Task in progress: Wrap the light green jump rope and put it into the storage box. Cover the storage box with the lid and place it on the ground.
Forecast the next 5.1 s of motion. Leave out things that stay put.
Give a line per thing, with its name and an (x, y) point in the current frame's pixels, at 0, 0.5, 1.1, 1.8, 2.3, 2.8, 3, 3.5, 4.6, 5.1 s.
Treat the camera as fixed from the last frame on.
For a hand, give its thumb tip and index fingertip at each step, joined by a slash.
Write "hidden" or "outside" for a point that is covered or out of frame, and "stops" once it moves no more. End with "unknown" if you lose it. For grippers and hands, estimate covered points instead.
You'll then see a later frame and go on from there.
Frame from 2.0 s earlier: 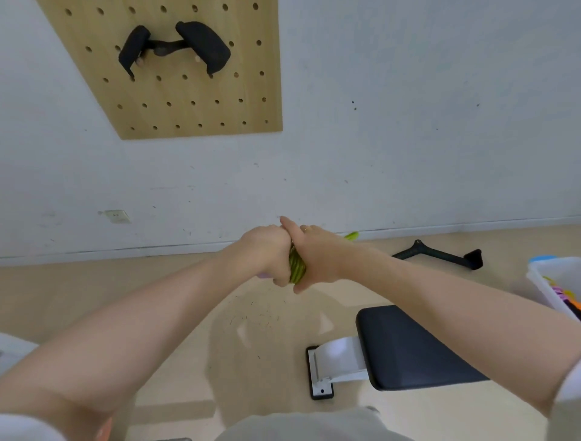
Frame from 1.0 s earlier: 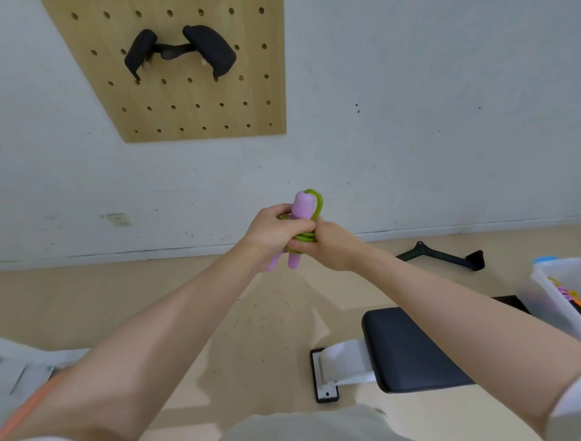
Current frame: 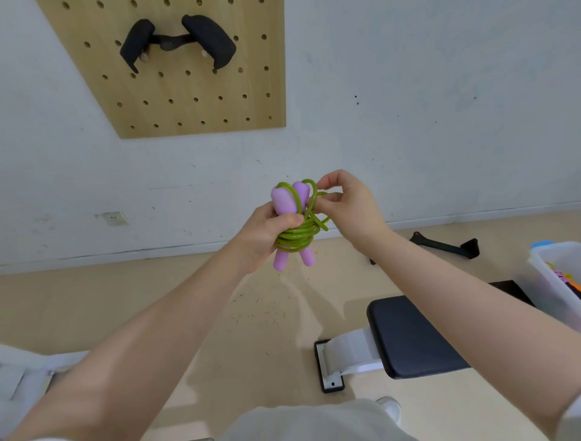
light green jump rope with purple handles: (294, 230) (294, 224) (297, 234) (289, 240) (279, 239) (281, 234) (315, 226) (520, 246) outside outside
left hand: (302, 223)/(307, 226) (304, 232)/(301, 213) (304, 244)/(305, 222) (299, 246)/(299, 222) (288, 239)/(284, 229) (276, 219)/(286, 226) (306, 206)/(314, 216) (542, 227)/(555, 237) outside outside
right hand: (313, 200)/(317, 188) (301, 208)/(310, 200) (315, 223)/(307, 209) (307, 220)/(295, 204) (299, 209)/(297, 211) (293, 223)/(312, 239) (337, 223)/(358, 239) (524, 246)/(535, 260) outside outside

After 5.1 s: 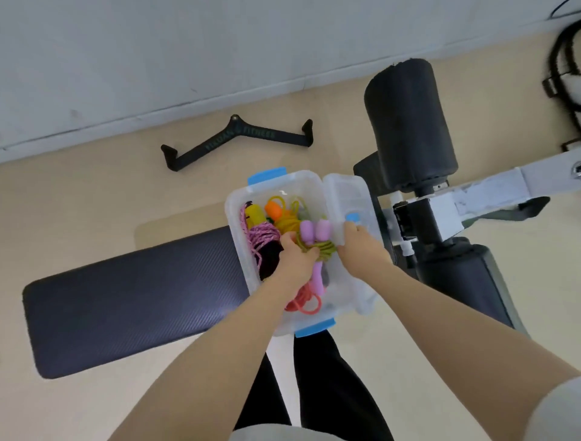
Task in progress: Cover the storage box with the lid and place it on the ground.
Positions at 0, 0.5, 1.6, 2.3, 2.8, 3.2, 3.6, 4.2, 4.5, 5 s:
clear plastic storage box with blue latches: (290, 252) (290, 252) (290, 252) (254, 244) (260, 240) (258, 241) (256, 239) (243, 299) (192, 378) outside
translucent box lid with blue handle: (354, 236) (353, 231) (286, 246) (256, 235) (261, 236) (258, 236) (257, 234) (246, 288) (197, 348) outside
left hand: (320, 246)/(298, 236) (321, 259)/(305, 253) (226, 231)/(224, 239) (238, 242)/(242, 253) (206, 237)/(173, 219) (184, 241)/(181, 257) (163, 275)/(155, 268) (73, 388)/(86, 387) outside outside
right hand: (342, 244)/(347, 231) (333, 249)/(344, 232) (308, 213)/(313, 211) (288, 222)/(296, 187) (312, 219)/(336, 191) (318, 220)/(327, 222) (252, 252)/(242, 240) (219, 303)/(226, 311) (150, 358)/(153, 371) outside

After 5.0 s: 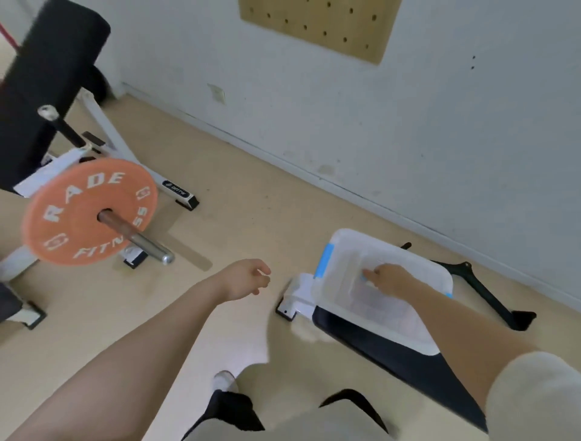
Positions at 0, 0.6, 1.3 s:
clear plastic storage box with blue latches: (379, 296) (288, 196) (300, 180)
translucent box lid with blue handle: (381, 288) (289, 186) (299, 175)
left hand: (267, 280)/(270, 275) (240, 165)/(245, 164) (275, 177)/(272, 178)
right hand: (364, 268)/(372, 285) (288, 168)/(291, 182) (296, 171)/(296, 175)

